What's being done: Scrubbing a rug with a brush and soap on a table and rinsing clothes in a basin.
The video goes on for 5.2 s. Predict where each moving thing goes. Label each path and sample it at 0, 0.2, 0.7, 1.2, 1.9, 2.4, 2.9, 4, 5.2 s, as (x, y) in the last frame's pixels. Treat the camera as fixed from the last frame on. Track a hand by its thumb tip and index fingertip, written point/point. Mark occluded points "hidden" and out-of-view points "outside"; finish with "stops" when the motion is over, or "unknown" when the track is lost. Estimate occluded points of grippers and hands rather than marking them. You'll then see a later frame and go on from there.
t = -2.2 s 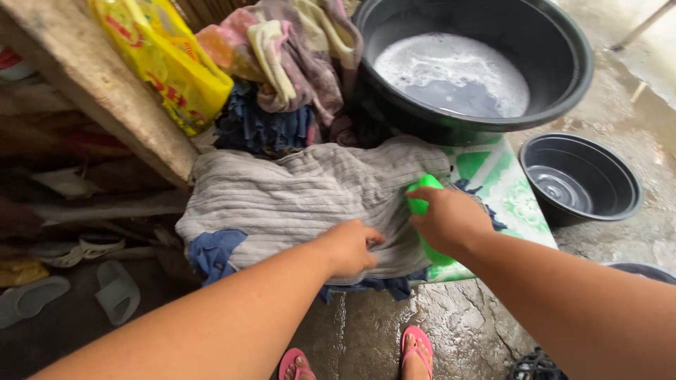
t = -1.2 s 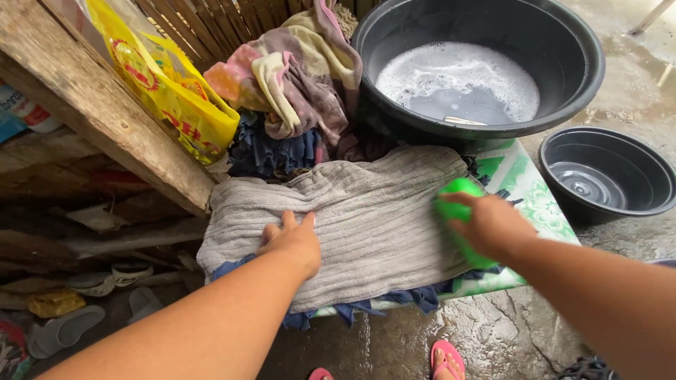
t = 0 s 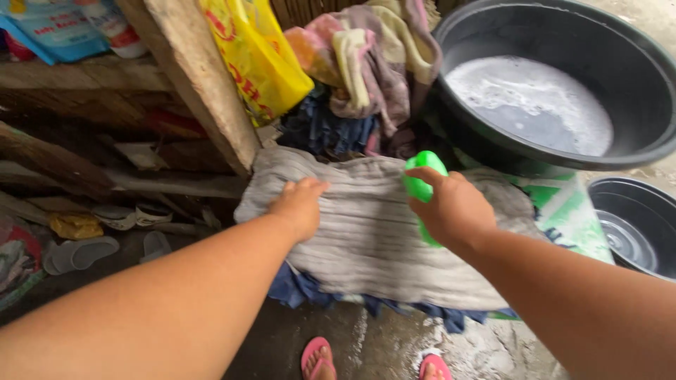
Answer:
green scrub brush: (427, 195) (353, 193) (365, 181) (385, 189) (413, 213) (479, 198) (475, 208) (520, 242) (442, 230)
shaggy blue and brown rag rug with grey backing: (380, 232) (410, 240) (403, 245) (392, 244) (380, 243) (389, 241) (405, 217) (382, 224) (372, 231)
left hand: (307, 211)/(328, 184) (313, 214)/(325, 196) (310, 217)/(329, 193) (312, 221)/(327, 189) (309, 218)/(325, 193) (347, 219)/(345, 186) (394, 124)/(423, 95) (343, 246)/(370, 234) (276, 181)/(270, 187)
right hand: (411, 201)/(410, 174) (343, 212)/(336, 181) (352, 197)/(352, 170) (373, 194)/(395, 182) (398, 220)/(401, 196) (450, 192)/(442, 182) (464, 196)/(444, 157) (469, 266)/(474, 260) (424, 232)/(425, 209)

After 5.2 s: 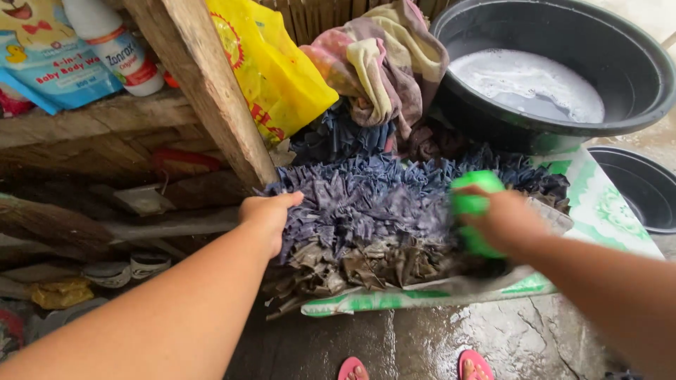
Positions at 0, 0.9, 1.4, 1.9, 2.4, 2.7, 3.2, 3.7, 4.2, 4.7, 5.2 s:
green scrub brush: (477, 212) (368, 210) (375, 207) (398, 192) (442, 184) (490, 209) (470, 210) (410, 215) (381, 218) (380, 212) (397, 198)
shaggy blue and brown rag rug with grey backing: (407, 227) (425, 226) (435, 222) (425, 232) (416, 225) (421, 228) (420, 231) (440, 224) (447, 226) (446, 224) (454, 229)
left hand: (302, 194)/(292, 203) (309, 199)/(291, 212) (315, 204)/(298, 213) (312, 202)/(295, 208) (311, 202)/(294, 215) (307, 201)/(291, 212) (308, 201)/(286, 212) (332, 229)/(341, 204) (336, 235)/(338, 219) stops
right hand: (461, 217)/(455, 196) (378, 225)/(402, 204) (375, 233)/(382, 211) (385, 212)/(382, 192) (428, 192)/(432, 179) (469, 214)/(468, 198) (456, 220)/(454, 201) (406, 237)/(394, 216) (378, 247)/(370, 221) (374, 241)/(366, 215) (392, 218)/(400, 195)

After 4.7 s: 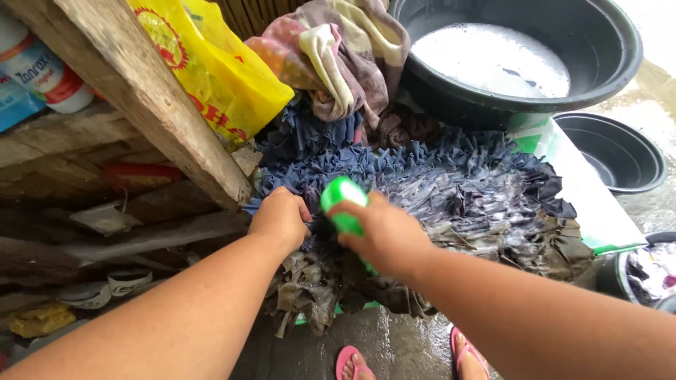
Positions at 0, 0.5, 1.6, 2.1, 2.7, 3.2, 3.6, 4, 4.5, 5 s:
green scrub brush: (346, 211) (365, 195) (537, 126) (381, 231) (391, 223) (471, 190) (480, 206) (411, 209) (599, 153) (574, 138)
shaggy blue and brown rag rug with grey backing: (417, 216) (425, 220) (402, 191) (405, 187) (411, 186) (391, 207) (400, 205) (409, 197) stops
left hand: (306, 237)/(304, 224) (305, 235)/(304, 225) (294, 170)/(275, 161) (304, 257)/(303, 230) (313, 242)/(312, 227) (316, 264)/(307, 245) (320, 260)/(317, 216) (321, 257)/(316, 211) (377, 183)/(358, 147) (420, 229)/(373, 175)
right hand: (342, 242)/(333, 215) (360, 216)/(367, 191) (557, 118)/(568, 121) (387, 252)/(368, 221) (391, 246)/(381, 213) (449, 196)/(462, 167) (468, 227)/(458, 197) (411, 234)/(410, 212) (563, 159)/(579, 117) (551, 142)/(550, 112)

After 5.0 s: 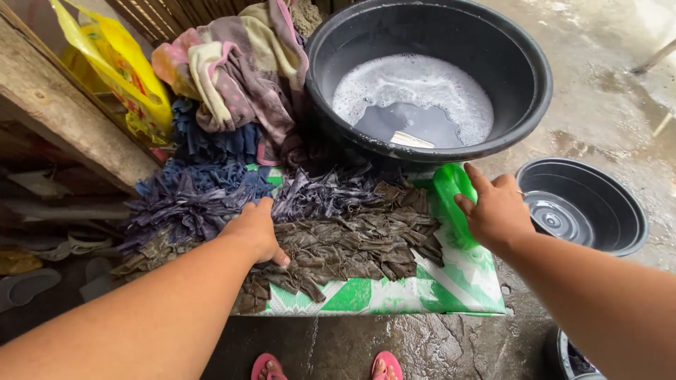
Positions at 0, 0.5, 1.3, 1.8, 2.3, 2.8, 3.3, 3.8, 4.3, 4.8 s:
green scrub brush: (455, 203) hidden hidden (465, 228) stops
shaggy blue and brown rag rug with grey backing: (290, 227) (282, 239) (244, 187) (146, 194) (241, 150) (288, 126) (307, 156) (424, 168) (605, 231) (624, 94)
left hand: (287, 266)/(265, 204) (275, 262)/(261, 218) (171, 125)/(241, 166) (181, 174)/(231, 163) (151, 125)/(197, 117) (215, 135)/(239, 109) (204, 189)/(241, 151) (363, 90)/(397, 136) (617, 144)/(669, 190) (613, 20)/(606, 67)
right hand: (458, 199)/(468, 166) (396, 202)/(377, 173) (247, 167)/(257, 117) (146, 188)/(114, 92) (307, 120)/(281, 118) (329, 126)/(309, 130) (361, 191)/(349, 195) (432, 180)/(413, 186) (654, 282)/(625, 274) outside

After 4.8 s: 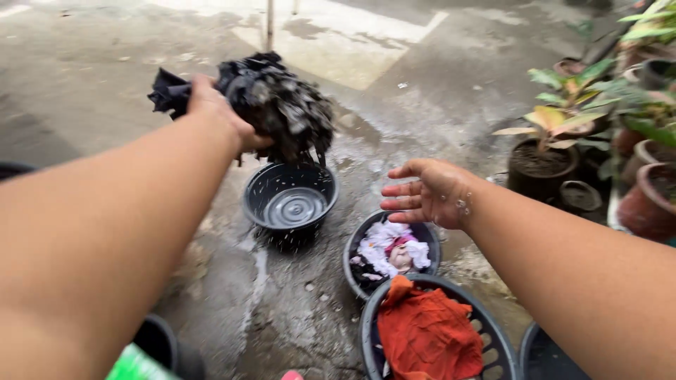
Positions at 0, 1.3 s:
left hand: (205, 71)/(243, 94) (37, 345)/(37, 327)
right hand: (397, 172)/(388, 177) (128, 240)/(121, 247)

